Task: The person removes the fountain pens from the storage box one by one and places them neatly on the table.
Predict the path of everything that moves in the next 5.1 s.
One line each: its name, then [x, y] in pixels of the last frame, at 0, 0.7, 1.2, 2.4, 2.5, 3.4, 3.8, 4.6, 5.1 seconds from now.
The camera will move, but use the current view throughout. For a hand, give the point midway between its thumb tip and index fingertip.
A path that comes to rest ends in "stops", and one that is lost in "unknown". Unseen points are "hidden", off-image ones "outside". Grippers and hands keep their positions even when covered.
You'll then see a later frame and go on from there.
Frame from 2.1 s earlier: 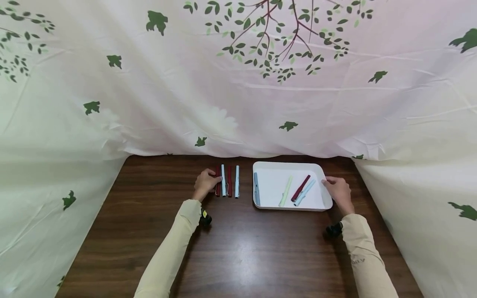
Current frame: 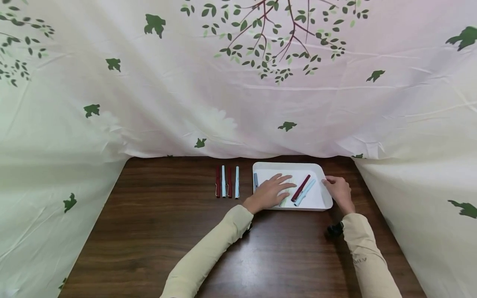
dark red fountain pen: [301, 188] [303, 189] [297, 192] [289, 182] [289, 180] [259, 172] [245, 171] [214, 175] [210, 181]
left hand: [298, 191] [296, 201] [292, 195] [294, 187] [292, 185] [263, 175] [248, 174] [217, 176] [212, 183]

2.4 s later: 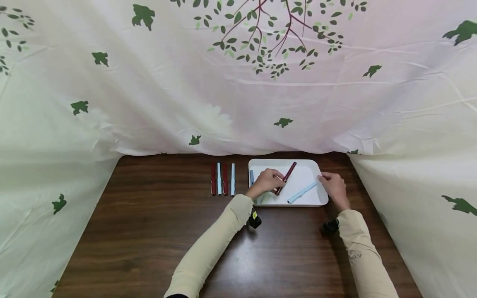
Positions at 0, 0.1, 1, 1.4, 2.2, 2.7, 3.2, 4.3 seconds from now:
dark red fountain pen: [285, 179] [285, 177] [255, 170] [241, 169] [209, 173] [204, 179] [204, 179] hidden
left hand: [290, 184] [288, 182] [259, 173] [244, 172] [212, 174] [207, 181] [206, 179] [218, 165]

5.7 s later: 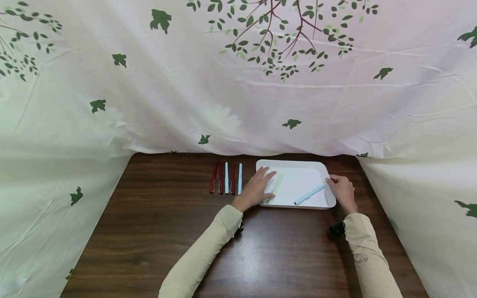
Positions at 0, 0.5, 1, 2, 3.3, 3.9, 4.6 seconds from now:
pale green fountain pen: [277, 186] [277, 187] [277, 189] [270, 179] [222, 175] [204, 177] [205, 177]
left hand: [280, 185] [282, 192] [281, 190] [276, 182] [225, 176] [207, 178] [208, 177]

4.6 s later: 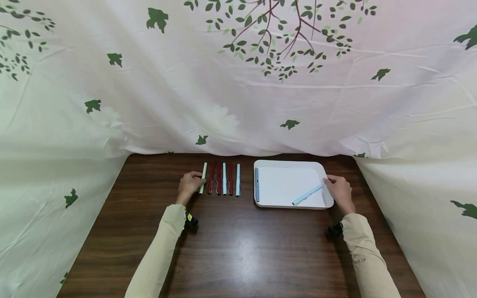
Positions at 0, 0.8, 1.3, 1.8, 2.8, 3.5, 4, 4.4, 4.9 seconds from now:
light blue fountain pen: [307, 195] [307, 195] [307, 195] [307, 195] [307, 195] [310, 196] [308, 205] [307, 205] [299, 202]
left hand: [206, 178] [206, 170] [223, 168] [244, 172] [302, 196] [313, 211] [305, 205] [304, 207] [301, 207]

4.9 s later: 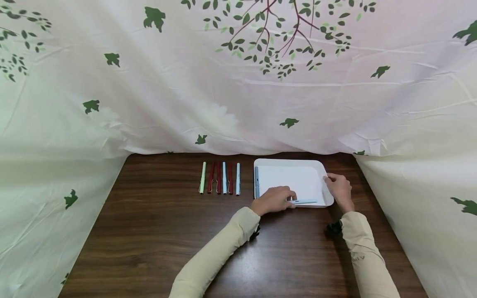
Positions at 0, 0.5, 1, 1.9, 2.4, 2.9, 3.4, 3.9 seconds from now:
light blue fountain pen: [300, 201] [287, 182] [275, 178] [238, 170] [209, 171] [193, 175] stops
left hand: [301, 206] [293, 184] [281, 178] [243, 168] [212, 169] [195, 172] stops

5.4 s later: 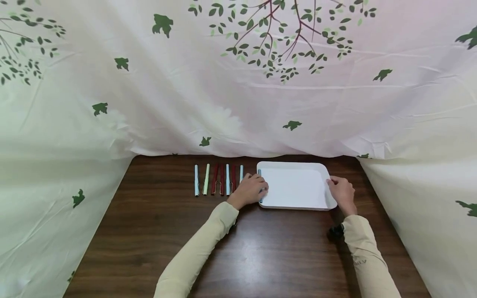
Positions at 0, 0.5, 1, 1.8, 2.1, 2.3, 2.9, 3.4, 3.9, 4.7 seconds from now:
gray-blue fountain pen: [260, 186] hidden hidden [260, 178] [260, 184] [260, 188] [243, 186] [227, 177] [202, 176] [186, 180]
left hand: [271, 192] [270, 194] [268, 191] [262, 181] [260, 186] [259, 188] [248, 186] [230, 176] [205, 175] [188, 180]

